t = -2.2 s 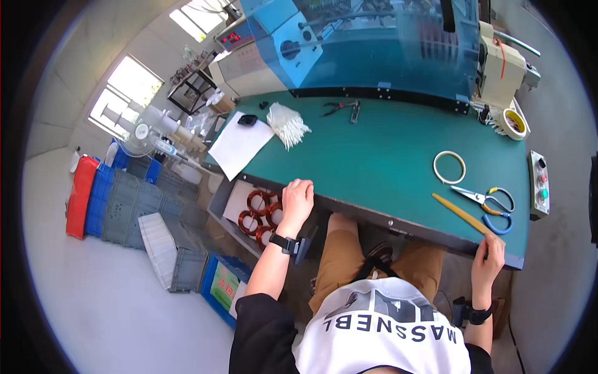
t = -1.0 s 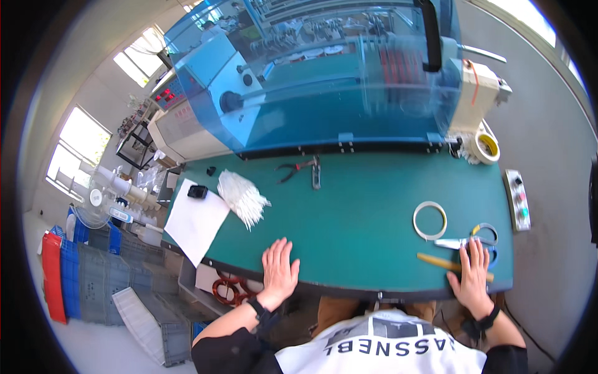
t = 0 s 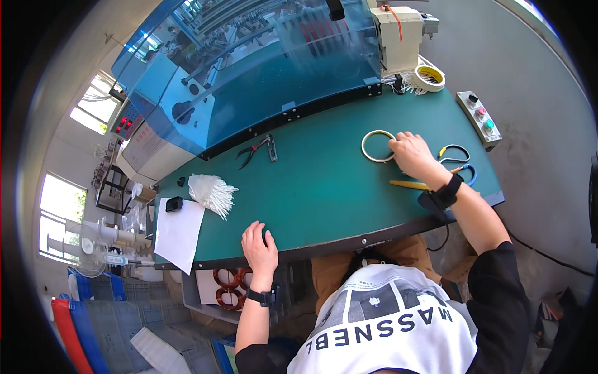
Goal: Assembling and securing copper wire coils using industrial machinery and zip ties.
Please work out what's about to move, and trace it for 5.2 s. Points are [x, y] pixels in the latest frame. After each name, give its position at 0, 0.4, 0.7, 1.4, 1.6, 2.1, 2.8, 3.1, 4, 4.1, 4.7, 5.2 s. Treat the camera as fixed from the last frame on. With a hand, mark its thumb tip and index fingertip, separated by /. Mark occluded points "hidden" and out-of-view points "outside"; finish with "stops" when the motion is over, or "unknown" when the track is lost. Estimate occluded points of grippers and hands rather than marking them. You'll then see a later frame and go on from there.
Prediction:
scissors with blue and yellow handles: [445, 164] [436, 166] [442, 124] stops
thin tape ring: [379, 146] [375, 143] [375, 143] [373, 144] [377, 140] [393, 120] stops
flat yellow stick: [420, 186] [420, 186] [420, 186] [357, 188] [358, 189] [302, 165] [315, 165] stops
left hand: [267, 233]/[262, 225] [268, 235]/[262, 227] [265, 227]/[256, 213] [360, 200]/[357, 184] [357, 195]/[357, 185] [321, 169]/[317, 161] [325, 169]/[323, 169] [327, 169]/[323, 166] [325, 167]/[323, 164] [326, 167]/[324, 164] [326, 167]/[324, 164] [323, 172]/[320, 166]
right hand: [398, 155]/[395, 149] [442, 179]/[439, 161] [442, 137]/[443, 122] [385, 157]/[376, 152] [397, 146]/[393, 145] [378, 131]/[381, 124] [365, 149]/[367, 145] stops

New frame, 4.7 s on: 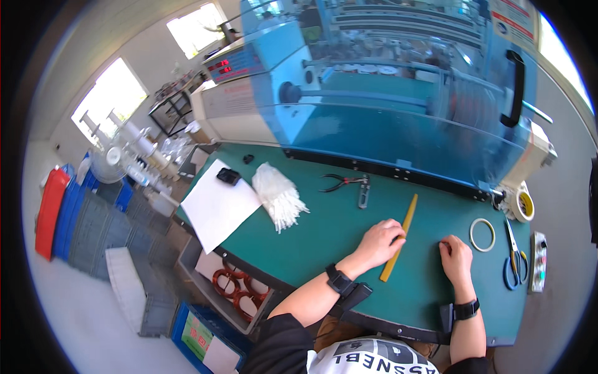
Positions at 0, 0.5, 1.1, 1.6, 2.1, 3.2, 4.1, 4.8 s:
left hand: [402, 241]/[402, 236] [398, 244]/[397, 236] [392, 236]/[398, 229] outside unknown

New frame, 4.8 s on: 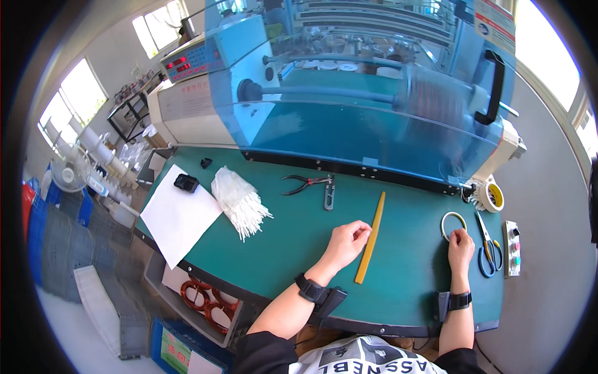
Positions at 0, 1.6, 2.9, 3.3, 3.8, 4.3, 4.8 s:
left hand: [368, 233]/[368, 231] [368, 232]/[367, 229] [363, 233]/[364, 230] [363, 232]/[364, 228] [363, 231]/[364, 228] [353, 231]/[355, 227] [333, 220]/[334, 200]

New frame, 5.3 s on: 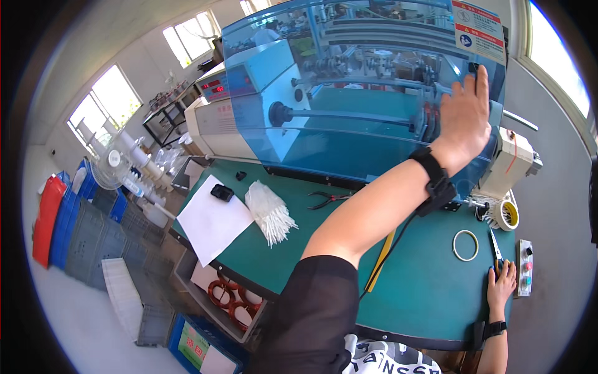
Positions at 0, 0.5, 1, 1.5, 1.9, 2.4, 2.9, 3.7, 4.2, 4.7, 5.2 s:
scissors with blue and yellow handles: [498, 259] [498, 261] [518, 211] [462, 92] [482, 135] [495, 276] [487, 275] stops
transparent blue machine guard: [364, 98] [227, 103] [238, 90] stops
clear winding form with copper coils: [439, 117] [439, 117] [439, 117] [439, 117] [439, 117] [439, 117] [447, 128] stops
left hand: [478, 121]/[471, 68] [246, 96]/[240, 99] [332, 70]/[329, 67] [440, 80]/[440, 85] [391, 99]/[389, 101] [416, 161]/[414, 161] [417, 127]/[417, 118] [417, 126]/[418, 123] [417, 128]/[418, 127] [418, 131]/[419, 130] [414, 143]/[416, 142]
right hand: [494, 272]/[508, 262] [496, 276]/[510, 264] [518, 229]/[524, 216] [470, 89]/[470, 81] [488, 153]/[492, 143] [489, 293]/[497, 283] [484, 147]/[485, 151] [483, 241]/[478, 244] [524, 324]/[514, 326] [518, 367]/[509, 371] unknown

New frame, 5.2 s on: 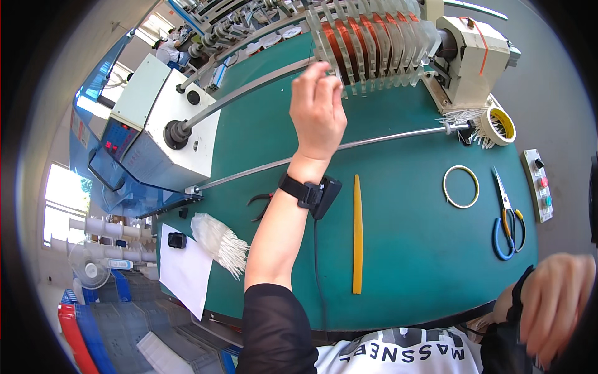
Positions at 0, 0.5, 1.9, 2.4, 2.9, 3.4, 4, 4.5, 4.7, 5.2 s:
long white tie strip: hidden [318, 82] [299, 102] [353, 117] [377, 84] [379, 82] [433, 74] [431, 74] [427, 71] [421, 62]
left hand: [330, 86]/[330, 84] [306, 85]/[303, 88] [267, 127]/[266, 130] [339, 100]/[341, 100] [320, 84]/[322, 81] [330, 83]/[326, 83] [338, 82]/[328, 79] [339, 91]/[325, 86] [336, 76]/[323, 84] [311, 81]/[319, 81]

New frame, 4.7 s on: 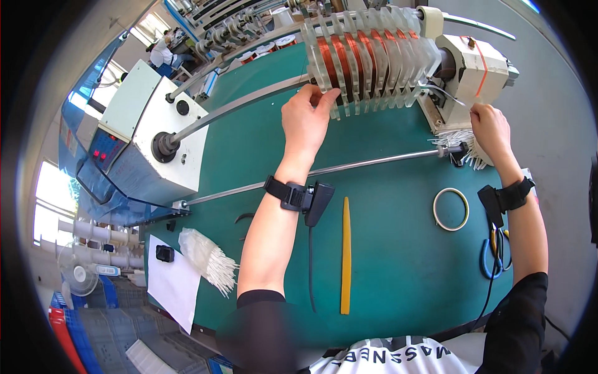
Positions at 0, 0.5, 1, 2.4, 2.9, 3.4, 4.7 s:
flat yellow stick: [346, 255] [346, 255] [346, 255] [346, 255] [346, 255] [346, 255] [411, 149]
long white tie strip: [430, 88] [427, 80] [424, 79] [376, 84] [421, 78] [419, 78] [361, 85]
left hand: [337, 91]/[323, 99] [310, 96]/[319, 95] [299, 114]/[302, 106] [307, 90]/[307, 91] [321, 89]/[321, 91] [298, 105]/[298, 106] [374, 97]/[370, 91]
right hand: [475, 111]/[475, 112] [486, 98]/[485, 98] [487, 97]/[486, 99] [433, 83]/[432, 83] [466, 85]/[464, 86] [421, 137]/[428, 112] [375, 115]/[371, 105]

